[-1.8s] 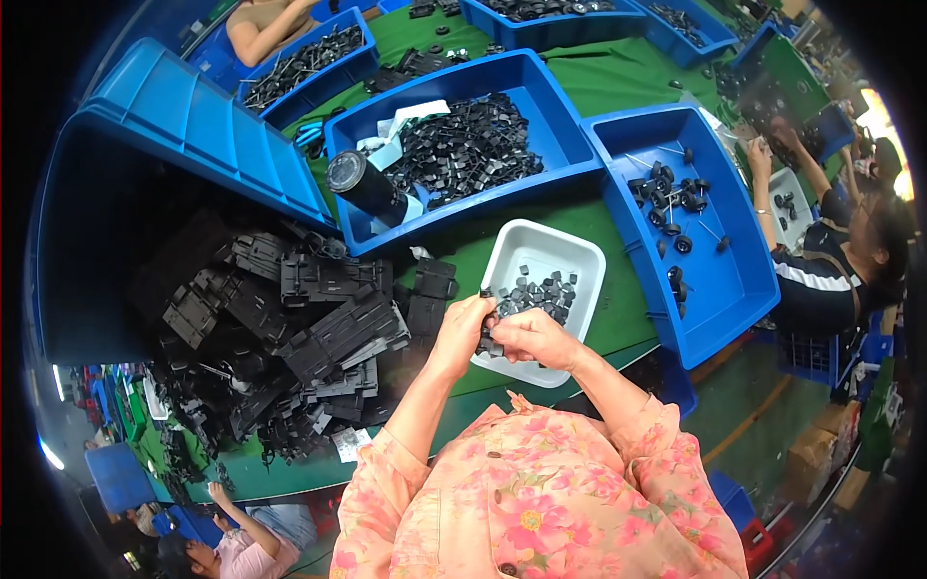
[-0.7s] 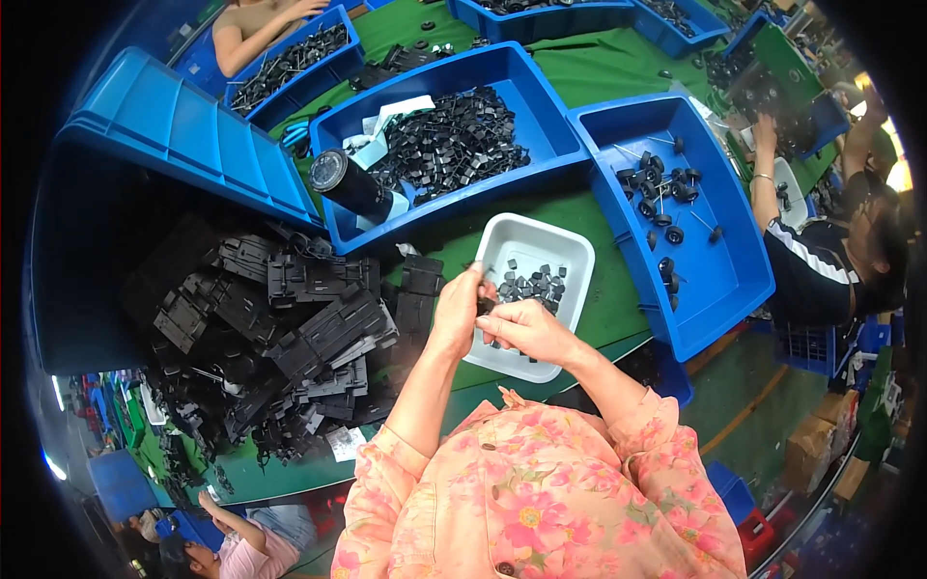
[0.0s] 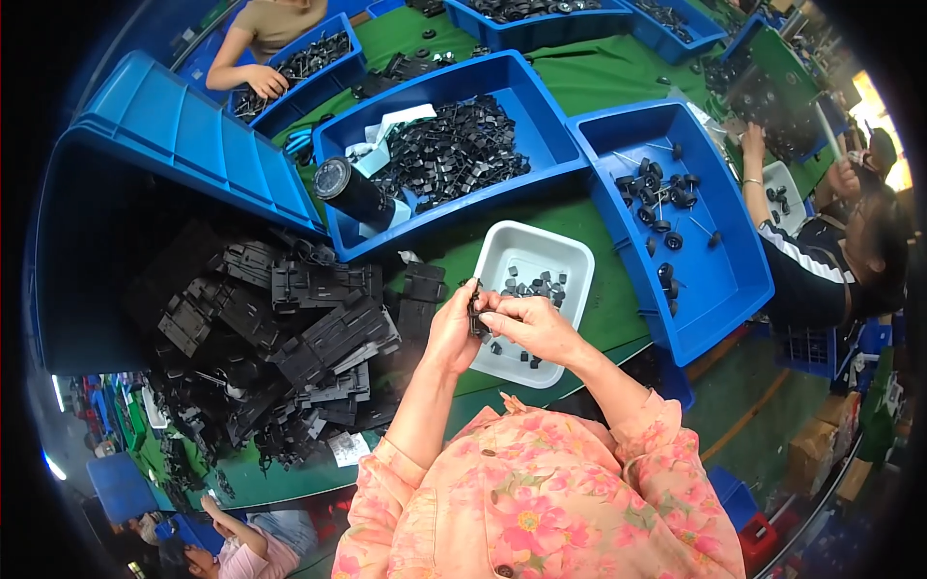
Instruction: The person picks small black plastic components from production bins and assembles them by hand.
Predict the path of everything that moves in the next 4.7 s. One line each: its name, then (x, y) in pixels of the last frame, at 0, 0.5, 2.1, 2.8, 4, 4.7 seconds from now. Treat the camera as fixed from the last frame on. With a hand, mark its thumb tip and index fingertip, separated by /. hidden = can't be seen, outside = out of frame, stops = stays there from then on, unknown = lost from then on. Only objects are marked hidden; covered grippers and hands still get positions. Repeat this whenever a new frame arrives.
bunch of black plastic sprues with small clips: (477, 313) (457, 297) (465, 315) (406, 351) hidden hidden
left hand: (470, 281)/(477, 307) (441, 274)/(447, 295) (454, 287)/(470, 307) (395, 322)/(414, 336) (389, 468)/(405, 470) (442, 258)/(452, 269)
right hand: (491, 317)/(497, 331) (511, 332)/(526, 342) (494, 327)/(500, 314) (534, 318)/(534, 312) (532, 303)/(546, 300) (495, 162)/(501, 161)

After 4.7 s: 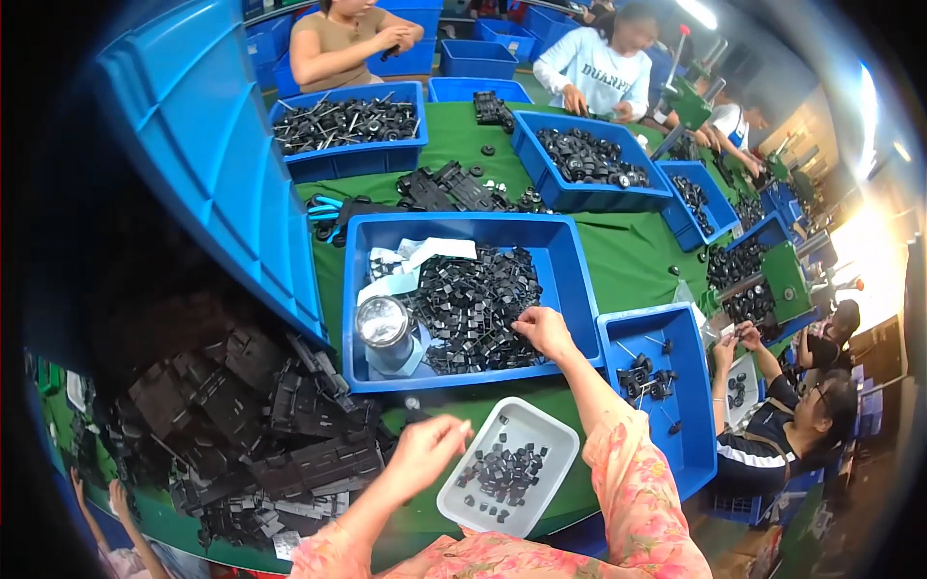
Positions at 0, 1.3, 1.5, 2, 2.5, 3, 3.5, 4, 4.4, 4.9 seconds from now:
bunch of black plastic sprues with small clips: hidden hidden (527, 307) (493, 324) (481, 344) (476, 346) (463, 339) (465, 336) (481, 344) (465, 411)
left hand: (464, 429)/(466, 437) (480, 346)/(477, 339) (479, 350)/(476, 345) (485, 323)/(482, 323) (475, 331)/(474, 327) (476, 333)/(474, 333) (462, 330)/(460, 329) (464, 325)/(462, 326) (473, 329)/(473, 327) (456, 408)/(460, 405)
right hand: (516, 326)/(520, 324) (510, 317)/(519, 301) (520, 315)/(528, 298) (503, 329)/(512, 317) (495, 344)/(496, 329) (487, 352)/(485, 340) (502, 304)/(500, 302) (504, 310)/(503, 306) (503, 337)/(504, 327) (511, 393)/(490, 400)

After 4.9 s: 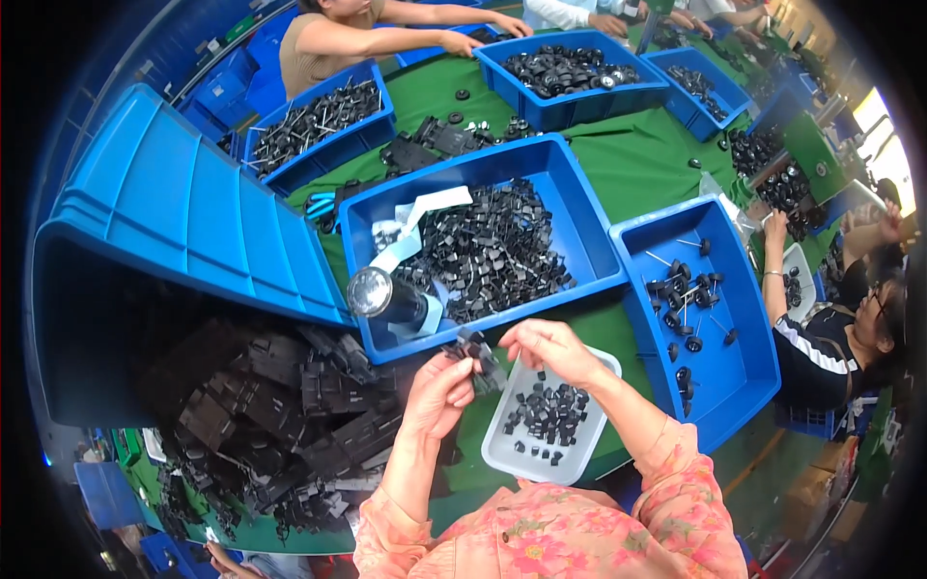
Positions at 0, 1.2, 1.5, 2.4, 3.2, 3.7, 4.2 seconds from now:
bunch of black plastic sprues with small clips: (477, 362) (472, 495) (485, 494) (481, 493) (490, 502) (501, 496) (486, 491)
left hand: (466, 361)/(471, 357) (465, 487)/(468, 479) (478, 492)/(485, 488) (471, 483)/(481, 491) (472, 467)/(483, 489) (492, 465)/(500, 491) (472, 461)/(484, 475)
right hand: (520, 334)/(506, 346) (476, 498)/(468, 501) (493, 487)/(480, 496) (511, 463)/(492, 473) (534, 425)/(531, 446) (511, 452)/(501, 476) (557, 402)/(563, 422)

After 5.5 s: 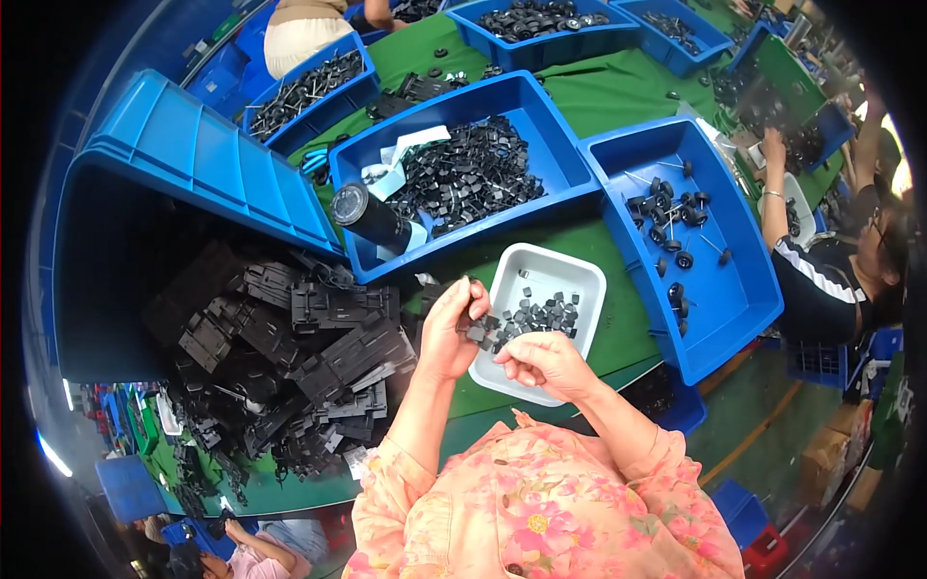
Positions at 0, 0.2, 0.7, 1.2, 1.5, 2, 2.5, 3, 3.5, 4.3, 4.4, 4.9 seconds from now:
bunch of black plastic sprues with small clips: (482, 331) (488, 334) (503, 316) (483, 319) (485, 316) (446, 303) (482, 325) (438, 321) hidden hidden hidden hidden
left hand: (454, 276)/(470, 289) (476, 291)/(491, 306) (468, 284)/(479, 292) (459, 289)/(476, 297) (463, 294)/(479, 298) (423, 289)/(432, 290) (471, 291)/(485, 299) (427, 303)/(436, 306) (398, 526)/(405, 522) (418, 396)/(431, 386) (430, 348)/(444, 340) (468, 184)/(475, 184)
right hand: (516, 343)/(505, 361) (498, 332)/(488, 362) (504, 348)/(506, 354) (499, 323)/(492, 339) (492, 324)/(498, 336) (508, 359)/(518, 363) (509, 327)/(519, 329) (510, 383)/(521, 384) (538, 311)/(542, 306) (507, 166)/(512, 163) (497, 179)/(503, 172) (493, 180)/(496, 169)

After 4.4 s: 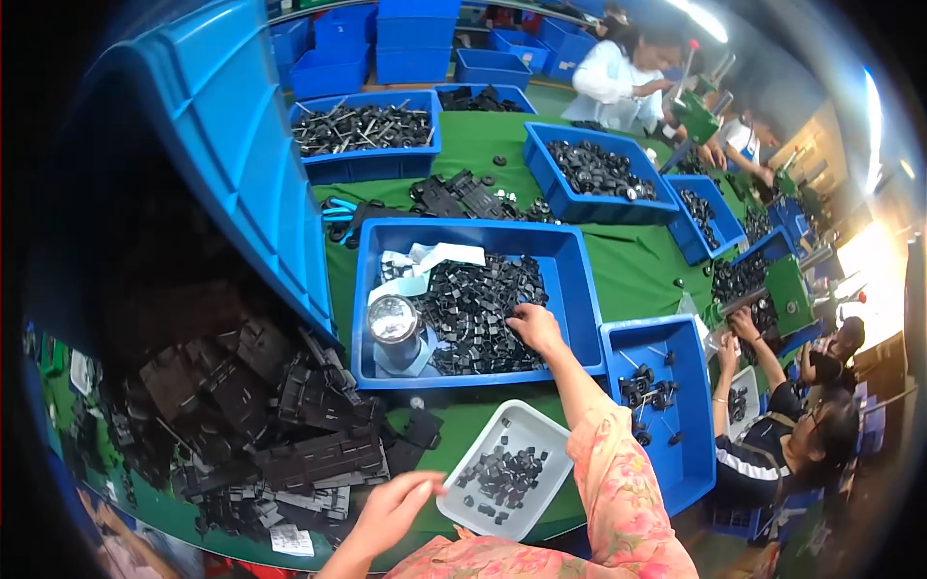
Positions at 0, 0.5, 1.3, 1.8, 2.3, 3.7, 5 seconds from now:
bunch of black plastic sprues with small clips: hidden (500, 326) (481, 337) (484, 334) (493, 343) (482, 329) (473, 333)
left hand: (427, 488)/(436, 479) (493, 329)/(495, 327) (463, 314)/(468, 309) (481, 330)/(478, 326) (498, 343)/(494, 331) (476, 332)/(472, 320) (474, 329)/(470, 321)
right hand: (509, 322)/(515, 316) (514, 331)/(521, 322) (490, 348)/(491, 336) (500, 335)/(500, 337) (496, 332)/(500, 342) (509, 332)/(517, 329) (510, 330)/(516, 339)

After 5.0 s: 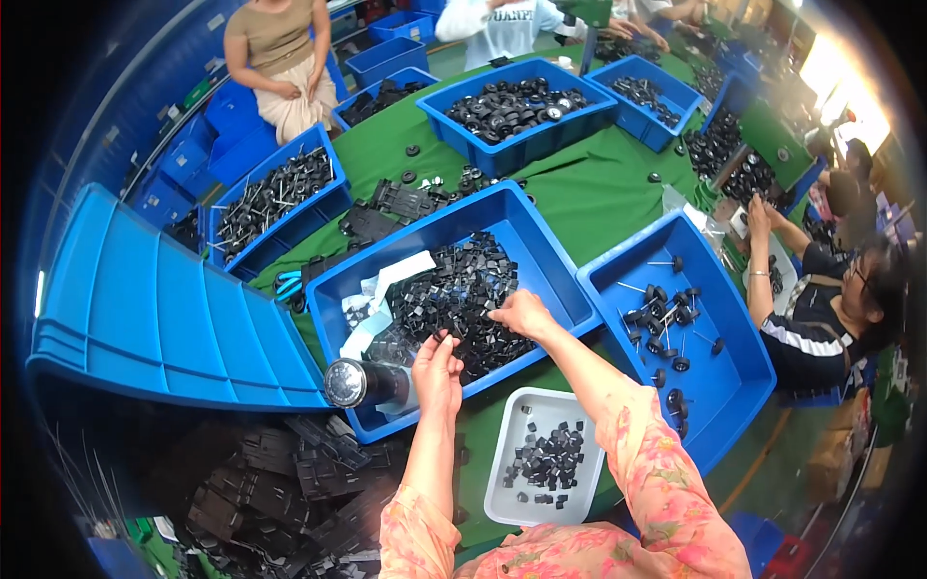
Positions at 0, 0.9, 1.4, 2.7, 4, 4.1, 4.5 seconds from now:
bunch of black plastic sprues with small clips: (450, 343) (455, 347) (446, 348) (453, 458) (477, 528) stops
left hand: (450, 339)/(444, 333) (462, 342)/(460, 334) (424, 345)/(425, 338) (454, 464)/(445, 453) (479, 535)/(471, 524) stops
right hand: (493, 317)/(505, 322) (447, 332)/(457, 336) (473, 344)/(463, 337) (489, 441)/(489, 437) (499, 536)/(486, 527) (499, 533)/(489, 523) (495, 529)/(492, 527)

